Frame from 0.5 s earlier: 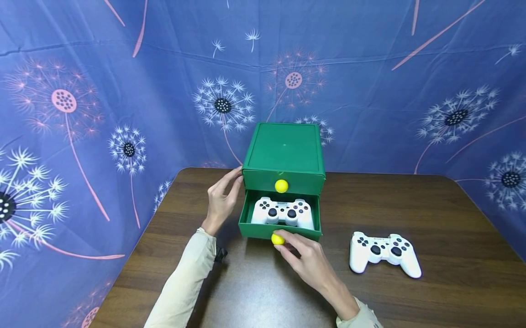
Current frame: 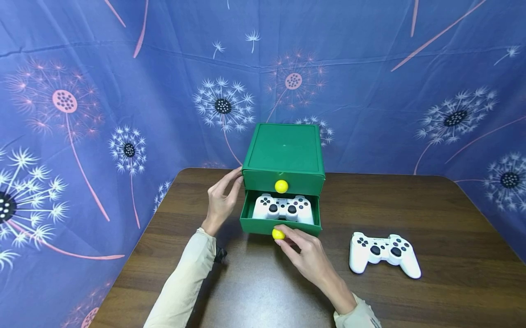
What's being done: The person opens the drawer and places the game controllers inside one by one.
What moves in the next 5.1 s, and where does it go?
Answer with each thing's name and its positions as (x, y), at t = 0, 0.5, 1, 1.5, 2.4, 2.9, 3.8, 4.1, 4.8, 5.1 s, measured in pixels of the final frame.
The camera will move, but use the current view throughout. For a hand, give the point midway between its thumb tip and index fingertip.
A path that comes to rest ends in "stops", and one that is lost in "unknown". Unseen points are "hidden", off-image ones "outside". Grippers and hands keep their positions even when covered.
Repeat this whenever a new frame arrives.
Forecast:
green drawer with yellow knob: (279, 228) (280, 223) (280, 219) (280, 215) (282, 209) (282, 206) stops
right hand: (281, 238) (281, 233) (281, 228) (282, 224) (282, 216) (283, 213) (282, 210) stops

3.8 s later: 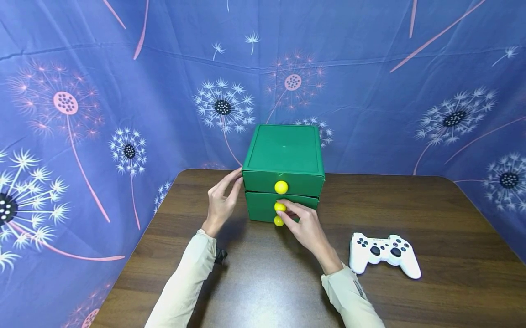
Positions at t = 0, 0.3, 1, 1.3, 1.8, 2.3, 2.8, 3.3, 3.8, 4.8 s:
green drawer with yellow knob: (279, 218) (279, 218) (279, 218) (279, 218) (279, 218) (279, 218) (280, 217) (280, 218) (280, 223) (280, 237)
right hand: (282, 210) (282, 209) (282, 208) (282, 208) (291, 210) (285, 222) (280, 225) (280, 226) (280, 231) (280, 246)

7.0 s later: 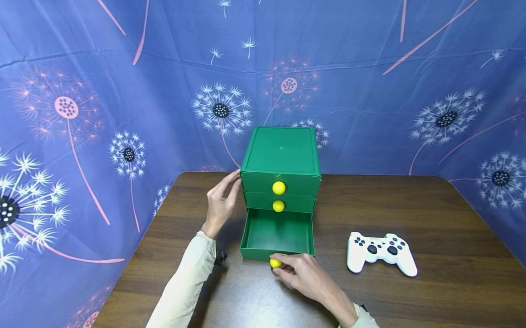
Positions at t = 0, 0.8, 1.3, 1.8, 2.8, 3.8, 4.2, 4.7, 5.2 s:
right hand: (276, 268) (289, 268) (297, 266) (311, 261) (340, 259) (378, 260) (391, 260) (407, 260) (414, 258)

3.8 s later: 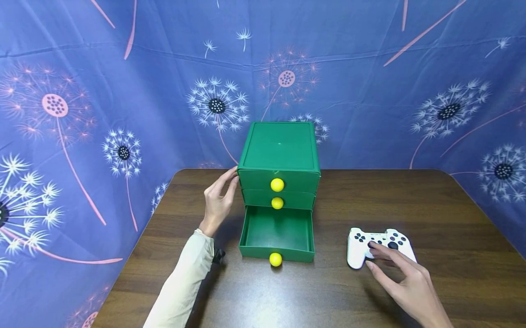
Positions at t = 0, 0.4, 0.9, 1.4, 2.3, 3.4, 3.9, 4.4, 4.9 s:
right hand: (378, 257) (391, 257) (408, 257) (415, 255) (418, 254) (413, 253) stops

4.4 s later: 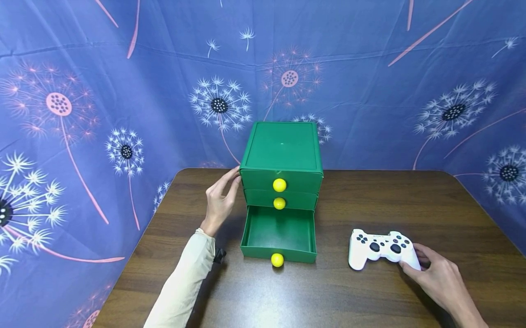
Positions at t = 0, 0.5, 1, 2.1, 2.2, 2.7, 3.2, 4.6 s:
white game controller: (385, 247) (383, 247) (378, 245) (353, 239) (349, 239) (330, 236) (315, 233) (297, 225)
right hand: (416, 257) (415, 258) (412, 257) (386, 250) (382, 249) (362, 245) (347, 242) (327, 235)

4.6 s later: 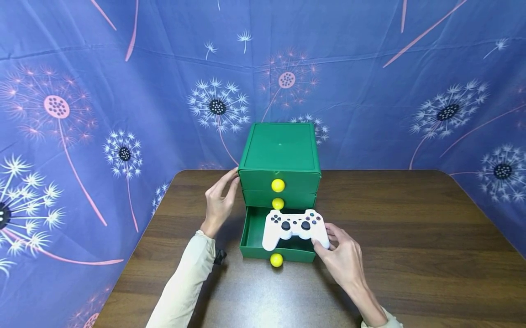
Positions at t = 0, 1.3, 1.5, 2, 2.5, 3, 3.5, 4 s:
white game controller: (296, 225) (289, 228) (288, 228) (287, 228) (285, 229) (284, 228) (280, 233) (281, 233)
right hand: (326, 234) (315, 235) (314, 235) (313, 235) (311, 236) stops

